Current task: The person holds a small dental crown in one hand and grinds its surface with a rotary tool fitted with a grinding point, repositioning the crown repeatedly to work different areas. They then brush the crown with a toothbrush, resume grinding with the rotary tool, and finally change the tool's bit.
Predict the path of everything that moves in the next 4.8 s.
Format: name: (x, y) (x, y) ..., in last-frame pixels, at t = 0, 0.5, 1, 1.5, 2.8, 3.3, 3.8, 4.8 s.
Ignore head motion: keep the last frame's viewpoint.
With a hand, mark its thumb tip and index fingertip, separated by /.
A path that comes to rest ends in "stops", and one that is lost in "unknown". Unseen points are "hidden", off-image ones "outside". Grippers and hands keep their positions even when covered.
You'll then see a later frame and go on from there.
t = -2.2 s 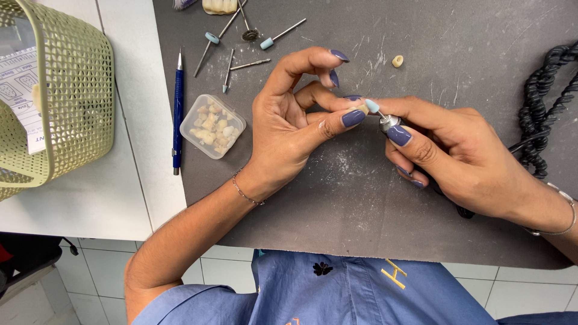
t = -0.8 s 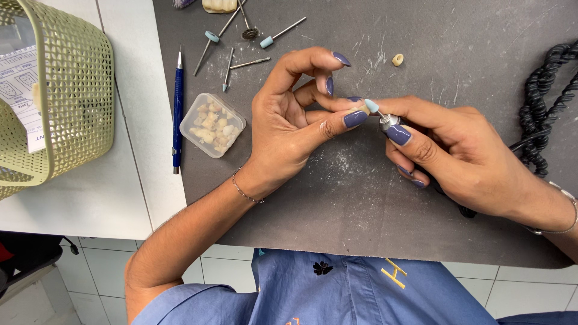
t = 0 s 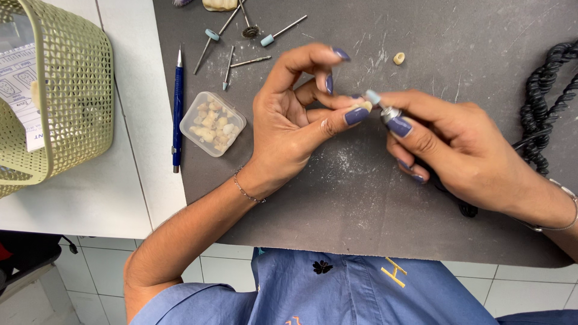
small ivory dental crown: (365, 106) (364, 105) (365, 107) (366, 107) (366, 106) (378, 147) (374, 154) (381, 170)
black rotary tool: (422, 154) (424, 156) (423, 156) (424, 155) (416, 119) (404, 114) stops
left hand: (355, 119)/(334, 70) (351, 117)/(331, 66) (353, 120)/(335, 70) (353, 117)/(337, 69) (356, 119)/(346, 59) (359, 131)/(362, 85) (323, 100)/(339, 124) (363, 163)/(367, 108)
right hand: (398, 124)/(365, 99) (399, 131)/(363, 101) (396, 132)/(363, 104) (399, 130)/(367, 107) (393, 118)/(402, 72) (388, 152)/(385, 136) (379, 163)/(380, 142) (387, 178)/(381, 159)

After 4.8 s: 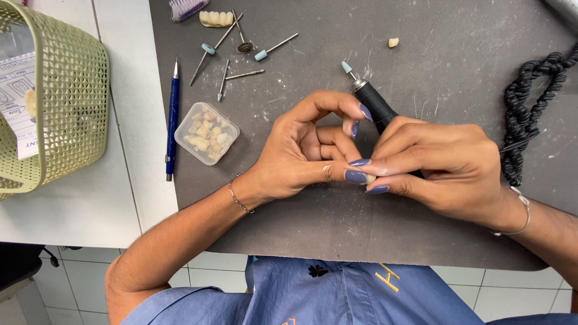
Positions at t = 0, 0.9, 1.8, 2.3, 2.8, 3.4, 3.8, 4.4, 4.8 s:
small ivory dental crown: (369, 178) (372, 156) (367, 147) (370, 159) (366, 156) (366, 145) (366, 138) (367, 147) (364, 165)
left hand: (352, 171)/(355, 119) (353, 158)/(352, 112) (348, 151)/(345, 107) (354, 156)/(359, 171) (348, 152)/(351, 174) (363, 166)/(360, 135) (348, 131)/(340, 107) (364, 172)/(352, 133) (363, 174)/(347, 148)
right hand: (375, 186)/(369, 167) (365, 167)/(372, 138) (377, 159)/(383, 137) (378, 165)/(383, 145) (377, 172)/(380, 143) (386, 166)/(390, 140) (371, 152)/(376, 118) (391, 149)/(384, 131) (386, 169)/(378, 159)

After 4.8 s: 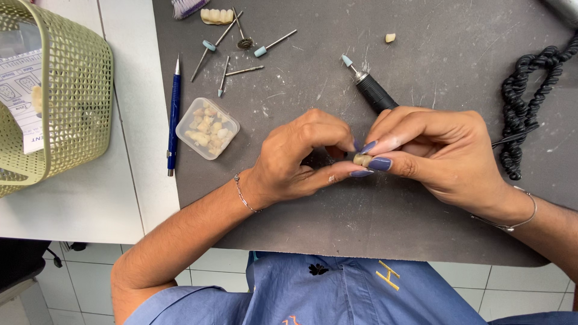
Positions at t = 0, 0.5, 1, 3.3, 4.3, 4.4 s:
small ivory dental crown: (363, 160) (369, 166) (363, 155) (335, 99) (345, 110) (346, 111)
purple toothbrush: (189, 6) (189, 6) (189, 6) hidden (376, 115) (369, 120)
left hand: (362, 169)/(346, 142) (362, 166)/(370, 153) (354, 162)/(361, 145) (328, 108)/(338, 90) (307, 86)/(314, 63) (327, 100)/(334, 77)
right hand: (385, 164)/(377, 154) (390, 162)/(392, 142) (390, 148)/(381, 136) unknown

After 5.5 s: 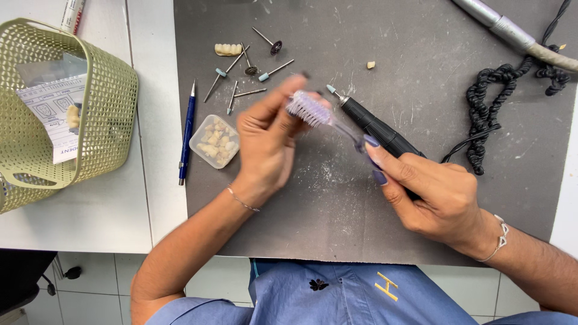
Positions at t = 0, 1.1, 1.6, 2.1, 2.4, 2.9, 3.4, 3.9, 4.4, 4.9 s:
small ivory dental crown: hidden (313, 105) (315, 92) (307, 94) (302, 95) (331, 115) (328, 111) (326, 112) (320, 96) hidden
purple toothbrush: (359, 144) (377, 134) (378, 124) (372, 133) (382, 137) (388, 125) (383, 128) (382, 128) stops
left hand: (296, 107)/(300, 80) (301, 107)/(308, 89) (306, 103)/(313, 78) (320, 115)/(330, 98) (294, 107)/(302, 81) (321, 123)/(324, 89) (318, 119)/(320, 84) (316, 119)/(318, 83) (313, 112)/(318, 83) (306, 109)/(307, 84)
right hand: (383, 173)/(373, 143) (396, 164)/(391, 135) (398, 154)/(390, 125) (390, 165)/(380, 136) (395, 170)/(388, 144) (400, 157)/(395, 129) (402, 160)/(396, 133) (400, 162)/(393, 135) (399, 154)/(394, 124) (395, 160)/(391, 131)

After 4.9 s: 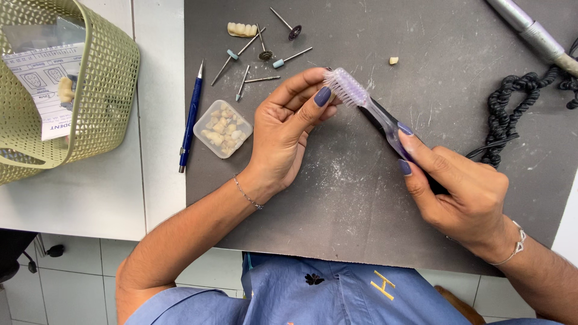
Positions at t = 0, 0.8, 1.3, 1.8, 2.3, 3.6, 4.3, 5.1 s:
small ivory dental crown: hidden hidden (345, 139) (330, 116) (316, 95) hidden (336, 118) (334, 107)
purple toothbrush: (391, 128) (383, 150) (375, 157) (372, 144) (373, 140) (380, 156) (406, 150) (394, 143)
left hand: (319, 102)/(321, 75) (322, 127)/(326, 93) (334, 138)/(326, 74) (308, 104)/(306, 68) (306, 102)/(309, 72) (330, 135)/(308, 34) (329, 126)/(305, 32) (320, 113)/(334, 95)
right hand: (405, 163)/(405, 132) (395, 180)/(396, 155) (390, 184)/(390, 159) (386, 176)/(384, 146) (385, 176)/(385, 145) (410, 183)/(396, 156) (422, 167)/(416, 143) (402, 171)/(410, 143)

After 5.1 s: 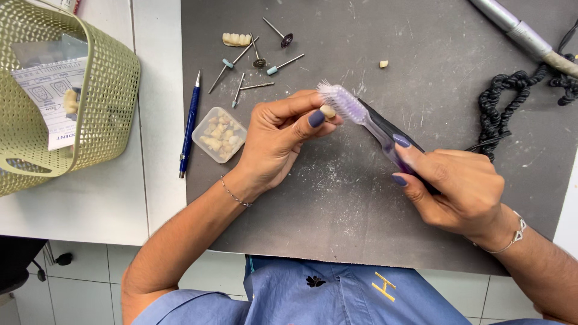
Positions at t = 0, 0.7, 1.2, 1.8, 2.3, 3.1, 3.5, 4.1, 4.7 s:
small ivory dental crown: (328, 111) (313, 106) (334, 122) (333, 112) (337, 107) (343, 125) (322, 129) (333, 129) (345, 129)
black rotary tool: (394, 134) (394, 134) (394, 134) (394, 134) (394, 134) (411, 123) (416, 117) (424, 121) (442, 152)
purple toothbrush: (388, 144) (372, 161) (398, 136) (386, 142) (444, 49) (412, 46) stops
left hand: (315, 116)/(328, 99) (307, 116)/(303, 67) (324, 132)/(325, 85) (323, 122)/(302, 78) (326, 116)/(331, 93) (324, 124)/(336, 104) (321, 117)/(334, 100) (323, 123)/(329, 95) (337, 138)/(348, 116)
right hand: (398, 171)/(404, 144) (388, 184)/(383, 156) (408, 166)/(409, 134) (408, 176)/(398, 139) (455, 110)/(490, 51) (420, 148)/(418, 101) (422, 142)/(421, 96) (416, 138)/(426, 92) (418, 149)/(432, 117)

